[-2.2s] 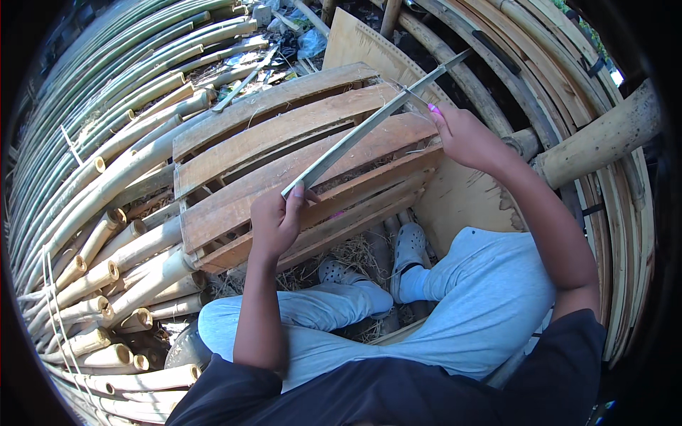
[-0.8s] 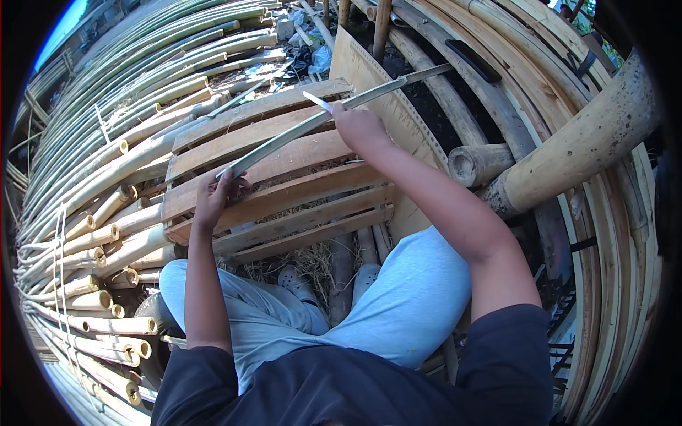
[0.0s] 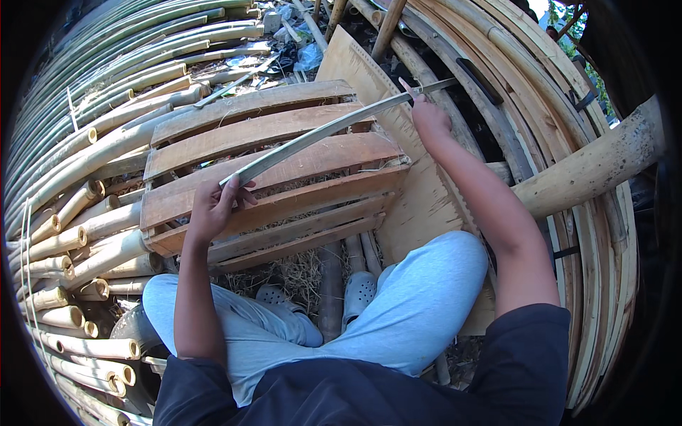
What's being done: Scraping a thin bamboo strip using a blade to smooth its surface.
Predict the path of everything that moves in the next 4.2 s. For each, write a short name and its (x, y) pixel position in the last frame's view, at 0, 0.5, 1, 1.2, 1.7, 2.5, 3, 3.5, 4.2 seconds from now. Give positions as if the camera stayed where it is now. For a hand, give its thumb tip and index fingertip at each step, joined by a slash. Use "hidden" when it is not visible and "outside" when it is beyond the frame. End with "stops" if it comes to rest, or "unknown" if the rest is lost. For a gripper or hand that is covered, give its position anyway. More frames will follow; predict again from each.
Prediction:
thin bamboo strip: (336, 125) (323, 132) (331, 128) (333, 127) (333, 128) (324, 124) (324, 116) (322, 112) (319, 115)
knife with pink handle: (412, 96) (359, 121) (408, 82) (408, 82) (411, 82) (432, 93) (427, 98) (451, 81) (392, 107)
left hand: (236, 175)/(252, 184) (237, 177)/(254, 185) (227, 178)/(248, 191) (224, 178)/(246, 191) (224, 180)/(243, 193) (208, 167)/(231, 183) (204, 164)/(222, 180) (194, 156)/(212, 170) (201, 155)/(216, 174)
right hand: (417, 109)/(422, 108) (368, 130)/(375, 131) (404, 88)/(412, 97) (404, 89)/(412, 96) (403, 96)/(406, 104) (415, 92)/(416, 103) (406, 94)/(406, 104) (435, 75)/(423, 80) (388, 104)/(390, 115)

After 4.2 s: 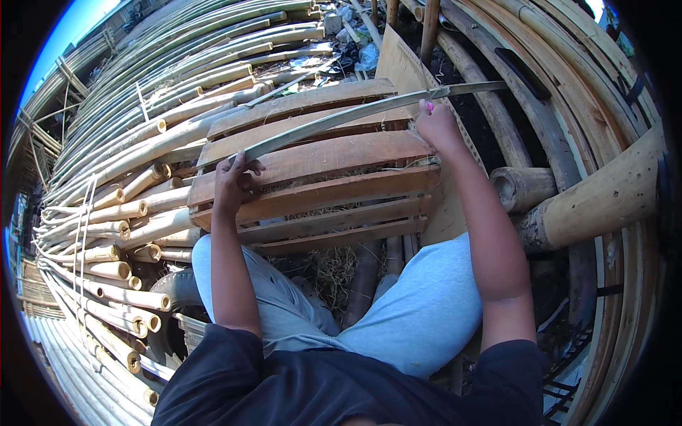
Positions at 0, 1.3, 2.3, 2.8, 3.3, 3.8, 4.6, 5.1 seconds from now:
thin bamboo strip: (350, 114) (337, 126) (328, 126) (328, 124) (326, 126) (332, 124) (330, 125) (336, 117)
knife with pink handle: (428, 104) (322, 149) (300, 149) (307, 143) (299, 157) (308, 142) (294, 162) (325, 128)
left hand: (238, 149)/(254, 165) (283, 191)/(289, 177) (278, 179)/(285, 174) stops
right hand: (423, 101)/(429, 113) (335, 158)/(339, 155) (310, 157)/(317, 155) (315, 150)/(323, 147) (313, 158)/(321, 155) (320, 149)/(324, 148) (308, 168)/(315, 166) (327, 132)/(339, 133)

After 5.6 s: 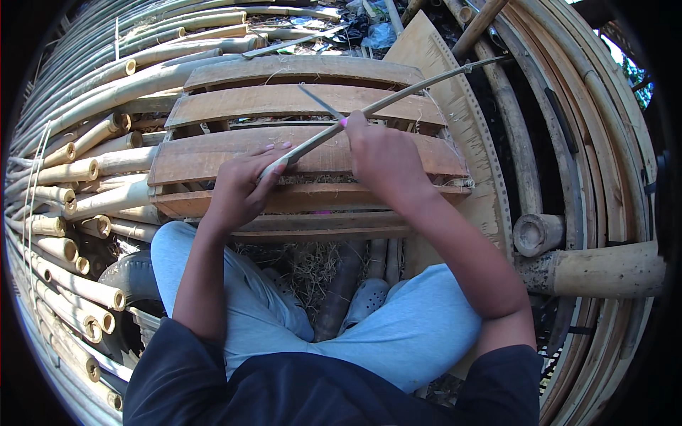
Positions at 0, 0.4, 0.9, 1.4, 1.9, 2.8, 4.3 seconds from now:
knife with pink handle: (341, 119) (319, 137) (399, 89) (328, 125) (386, 90) (351, 112) (340, 117)
right hand: (351, 131)/(362, 132) (344, 138)/(352, 136) (400, 105)/(406, 109) (340, 138)/(351, 140) (397, 103)/(401, 105) (362, 126)/(369, 125) (366, 118)/(375, 121)

